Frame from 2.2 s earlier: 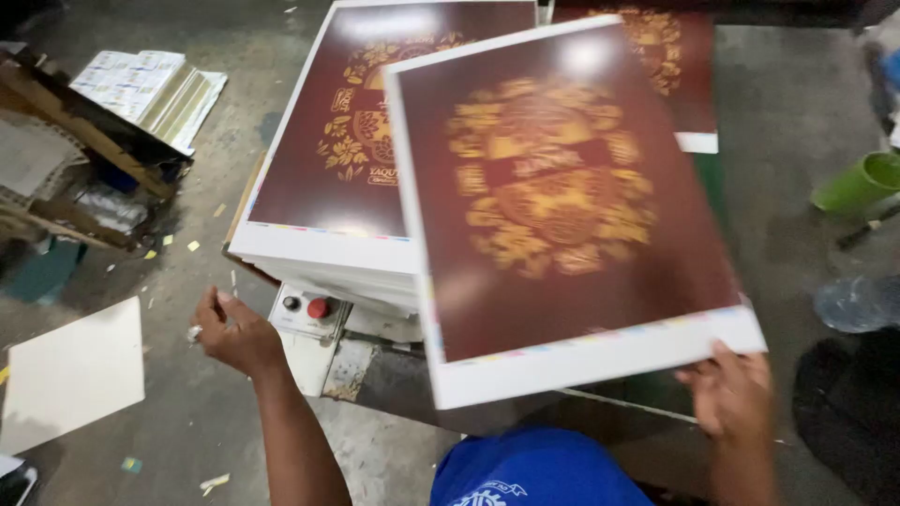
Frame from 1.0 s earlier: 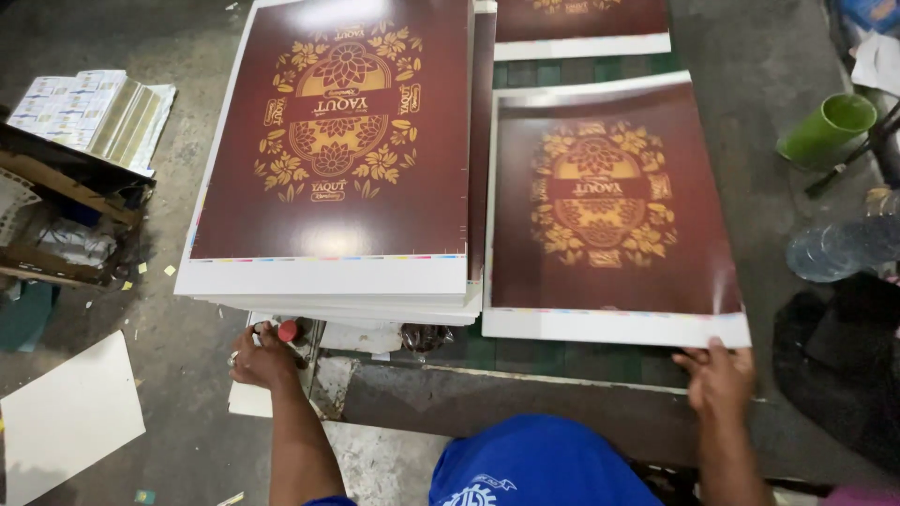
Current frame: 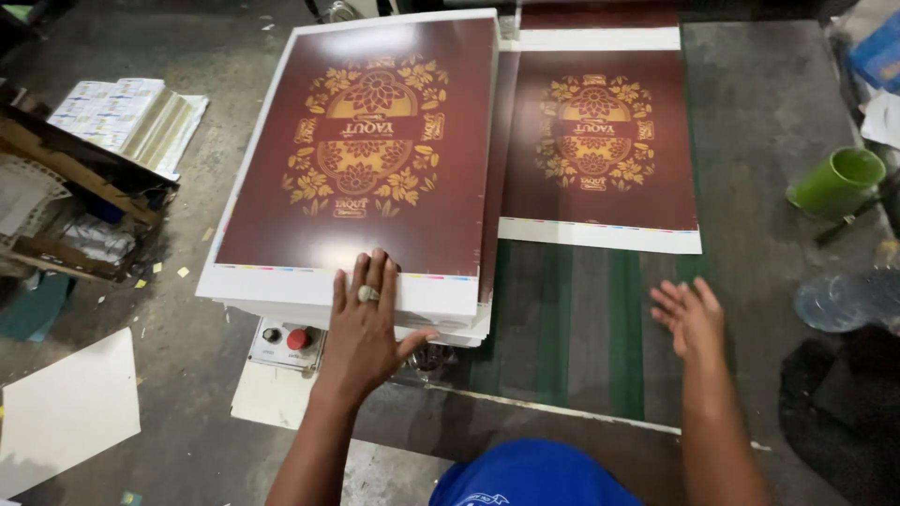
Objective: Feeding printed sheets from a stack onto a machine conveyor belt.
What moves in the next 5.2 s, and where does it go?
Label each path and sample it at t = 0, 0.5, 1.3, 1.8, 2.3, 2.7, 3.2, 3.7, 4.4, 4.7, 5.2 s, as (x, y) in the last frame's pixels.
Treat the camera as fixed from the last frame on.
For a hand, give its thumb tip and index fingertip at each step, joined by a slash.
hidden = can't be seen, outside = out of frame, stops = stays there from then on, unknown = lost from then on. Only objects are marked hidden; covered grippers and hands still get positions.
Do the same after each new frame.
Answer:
maroon and gold printed sheet: (366, 142) (387, 152) (641, 226) (606, 230) (601, 98) stops
maroon and gold printed sheet: hidden hidden (384, 138) (384, 142) (379, 153) (460, 194) (560, 249) (620, 282) (599, 244) (592, 217) (596, 159)
left hand: (434, 329)/(385, 259) (421, 296)/(415, 269) (441, 316)/(403, 254) (412, 293)/(404, 268) (410, 294)/(408, 269) (543, 383)/(526, 336) (252, 320)/(241, 320) (280, 313)/(268, 318) (248, 314)/(217, 309) (423, 307)/(395, 248) (431, 311)/(416, 272)
right hand: (683, 287)/(698, 279) (574, 340)/(564, 319) (735, 404)/(742, 394) (670, 358)/(672, 350) (642, 333)/(638, 320) (596, 353)/(595, 323) unknown

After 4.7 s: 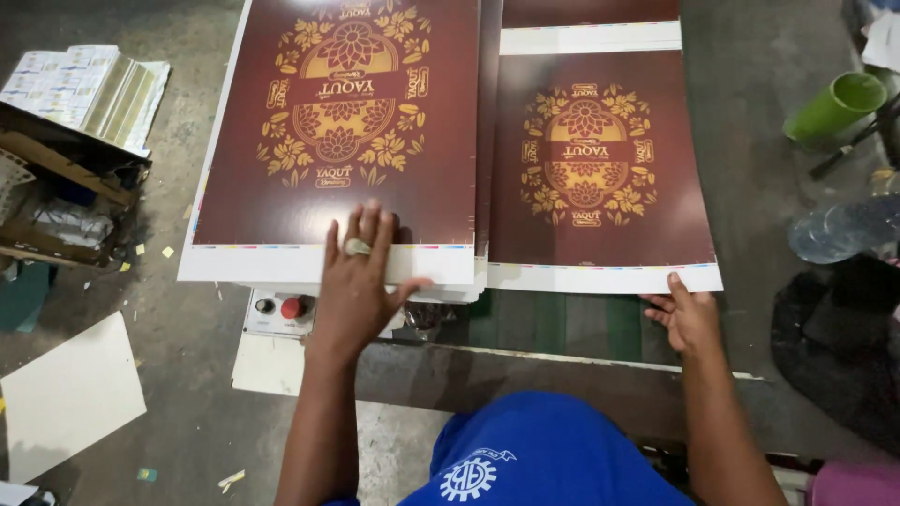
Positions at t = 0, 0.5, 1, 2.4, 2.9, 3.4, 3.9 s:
maroon and gold printed sheet: (589, 159) (598, 80) (598, 80) (598, 80) (598, 80) (598, 80) hidden
maroon and gold printed sheet: (345, 104) (345, 108) (335, 119) (609, 204) (592, 125) (582, 80) (582, 80)
maroon and gold printed sheet: hidden hidden hidden (355, 99) (333, 112) (323, 145) (562, 149)
left hand: (417, 272)/(380, 214) (425, 276)/(405, 237) (394, 273)/(389, 254) (380, 266)/(374, 247) (372, 287)/(376, 258) (509, 302)/(504, 266) (434, 300)/(406, 243)
right hand: (673, 279)/(670, 272) (621, 307)/(615, 291) (549, 310)/(535, 291) (720, 352)/(727, 341) (683, 241)/(680, 233) (578, 288)/(569, 265) (710, 315)/(715, 298)

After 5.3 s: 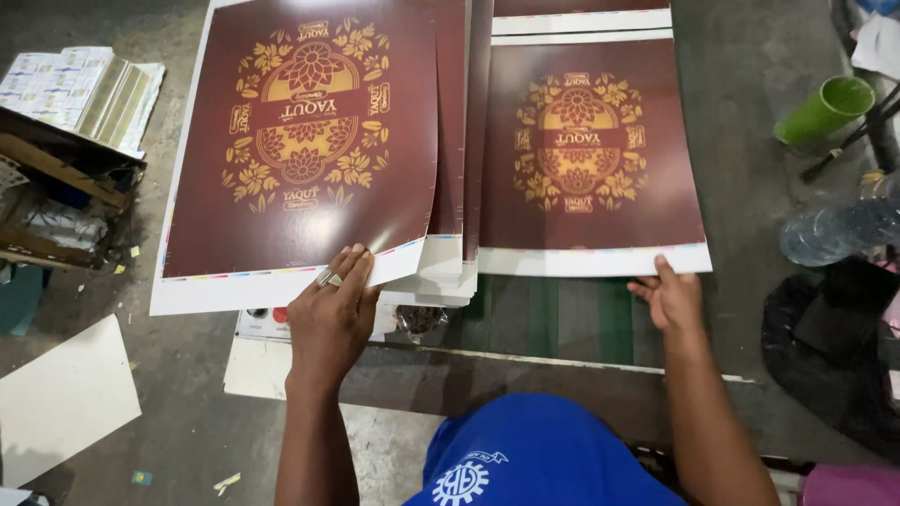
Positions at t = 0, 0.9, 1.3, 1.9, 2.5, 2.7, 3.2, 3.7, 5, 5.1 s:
maroon and gold printed sheet: (581, 146) (567, 41) (567, 41) (567, 41) (567, 41) hidden hidden hidden hidden hidden
maroon and gold printed sheet: (309, 126) (456, 171) (606, 184) (595, 226) (569, 148) (569, 148) (569, 148) hidden hidden hidden
maroon and gold printed sheet: hidden (266, 117) (266, 117) (332, 104) (313, 103) (349, 115) (470, 163) (623, 192) (573, 148) (573, 148)
maroon and gold printed sheet: hidden hidden hidden hidden (416, 180) (416, 180) (416, 180) (331, 104) (335, 120) (370, 136)
left hand: (372, 281)/(367, 253) (424, 272)/(405, 239) (399, 273)/(370, 229) (350, 237)/(343, 234) (318, 250)/(321, 230) (410, 276)/(410, 254) (462, 299)/(447, 264) (394, 274)/(370, 239) (408, 275)/(403, 253) (467, 295)/(458, 269)
right hand: (659, 259)/(654, 254) (656, 299)/(654, 282) (736, 358)/(735, 357) (701, 372)/(706, 360) (658, 300)/(652, 295) (614, 308)/(607, 290) (625, 307)/(627, 278) (736, 364)/(742, 354) (634, 314)/(637, 297) (604, 315)/(602, 290)

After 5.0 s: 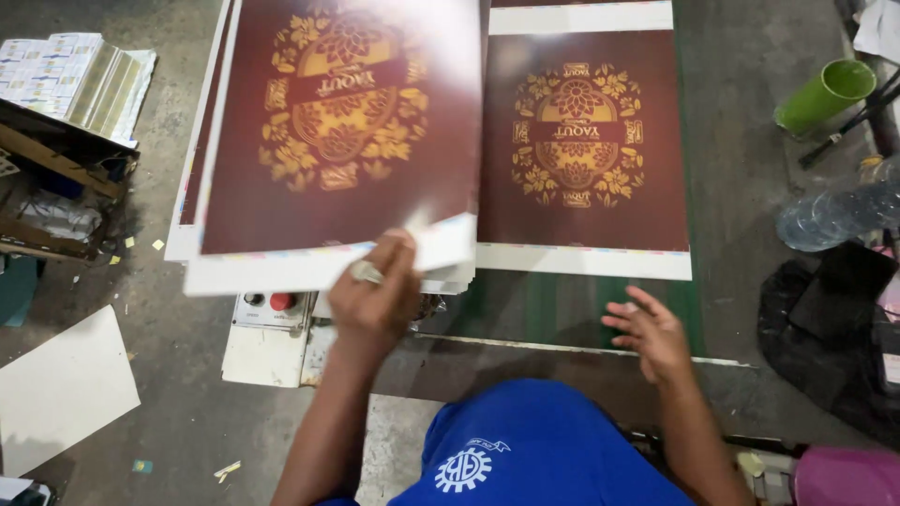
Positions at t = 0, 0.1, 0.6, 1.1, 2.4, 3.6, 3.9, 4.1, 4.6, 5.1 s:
maroon and gold printed sheet: (342, 104) (378, 120) (506, 133) (652, 168) (580, 162) (620, 28) hidden hidden hidden hidden
maroon and gold printed sheet: (194, 155) (194, 155) (194, 155) (194, 155) (194, 155) (462, 114) (574, 139) (617, 167) (587, 176) (573, 111)
left hand: (413, 263)/(409, 241) (472, 284)/(464, 258) (306, 285)/(300, 276) (262, 289)/(237, 293) (403, 261)/(355, 201) (512, 298)/(513, 259) (401, 241)/(373, 197) (401, 253)/(365, 196) (370, 225)/(364, 203) (371, 230)/(361, 201)
right hand: (634, 306)/(636, 290) (605, 307)/(603, 283) (662, 310)/(661, 295) (752, 360)/(752, 342) (661, 295)/(664, 282) (582, 276)/(575, 257) (695, 319)/(699, 307) (724, 345)/(729, 342) (666, 318)/(666, 308) (639, 268)/(634, 261)

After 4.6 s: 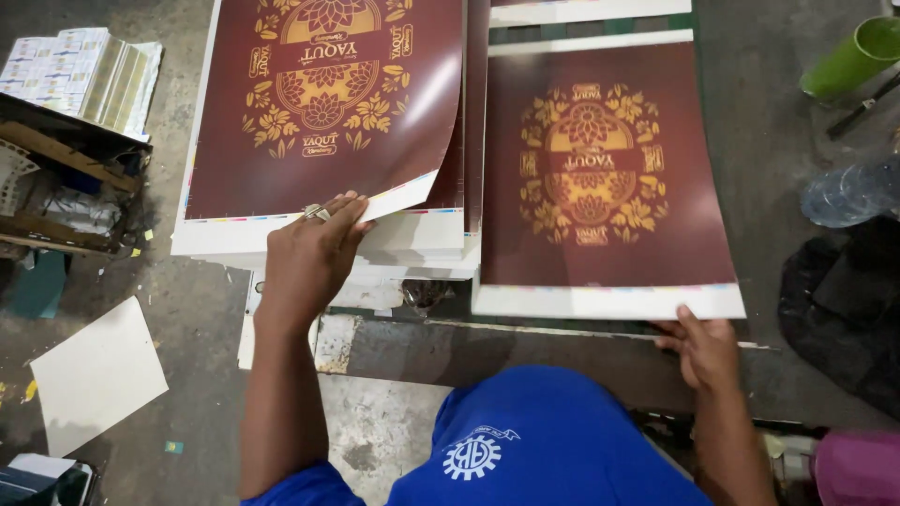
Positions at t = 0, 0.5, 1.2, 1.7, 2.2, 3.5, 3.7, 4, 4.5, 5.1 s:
maroon and gold printed sheet: (593, 169) (576, 100) (576, 100) hidden hidden hidden hidden hidden hidden hidden
maroon and gold printed sheet: (328, 73) (317, 75) (523, 133) (630, 179) (607, 185) (655, 37) hidden hidden hidden hidden
maroon and gold printed sheet: hidden hidden (285, 78) (285, 78) (332, 74) (510, 136) (582, 143) (641, 170) (607, 189) (582, 116)
maroon and gold printed sheet: hidden hidden hidden hidden hidden (290, 90) (290, 90) (290, 90) (344, 78) (319, 91)
left hand: (370, 226)/(363, 203) (371, 232)/(358, 203) (433, 242)/(416, 205) (418, 257)/(379, 192) (376, 220)/(374, 195) (429, 248)/(418, 216) (405, 252)/(372, 191) (408, 263)/(376, 196) (384, 223)/(375, 203) (351, 217)/(348, 195)
right hand: (681, 308)/(682, 297) (652, 258)/(648, 250) (680, 299)/(679, 283) (742, 356)/(745, 350) (695, 332)/(697, 318) (679, 297)/(680, 277) (730, 318)/(734, 306) (768, 350)/(771, 342) (701, 331)/(706, 316) (667, 270)/(671, 257)

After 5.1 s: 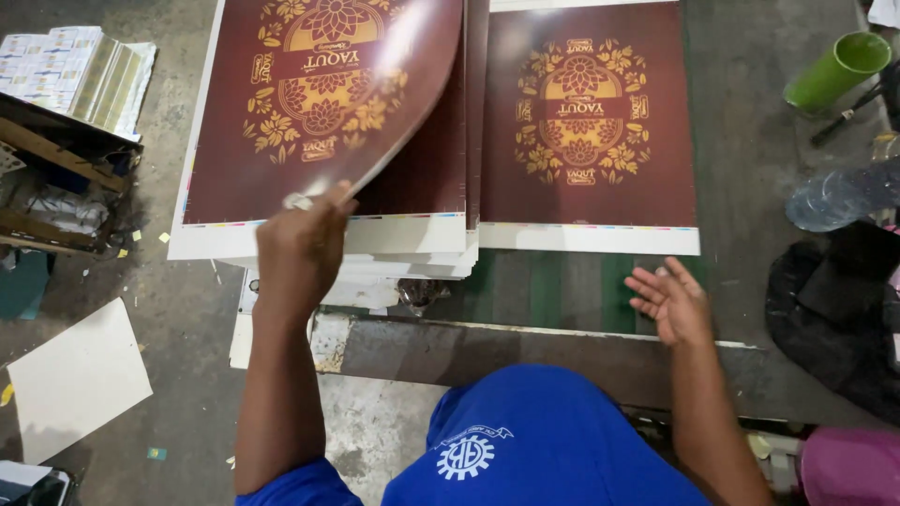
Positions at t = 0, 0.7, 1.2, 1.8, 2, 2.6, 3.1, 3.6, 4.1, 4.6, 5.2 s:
maroon and gold printed sheet: (329, 79) (475, 116) (664, 156) (616, 186) (605, 175) (584, 100) (568, 41) outside stops
maroon and gold printed sheet: hidden (265, 87) (265, 87) (347, 76) (341, 74) (335, 83) (308, 74) (334, 45) (597, 130) (601, 154) (588, 78)
maroon and gold printed sheet: hidden hidden hidden hidden hidden hidden hidden (149, 99) (149, 99) (335, 80) (331, 100)
left hand: (351, 211)/(349, 189) (491, 279)/(473, 236) (407, 256)/(375, 194) (386, 218)/(377, 195) (395, 247)/(383, 208) (346, 226)/(349, 195) (351, 218)/(347, 192) (421, 227)/(412, 195) (436, 262)/(411, 213) (413, 244)/(394, 215) (363, 248)/(365, 219)
right hand: (661, 271)/(665, 258) (633, 284)/(630, 264) (766, 355)/(766, 357) (692, 347)/(691, 339) (679, 335)/(679, 327) (664, 217)/(657, 212) (566, 173)/(589, 145) (514, 232)/(506, 204) (675, 311)/(683, 303) (663, 278)/(666, 265) (627, 239)/(622, 226)

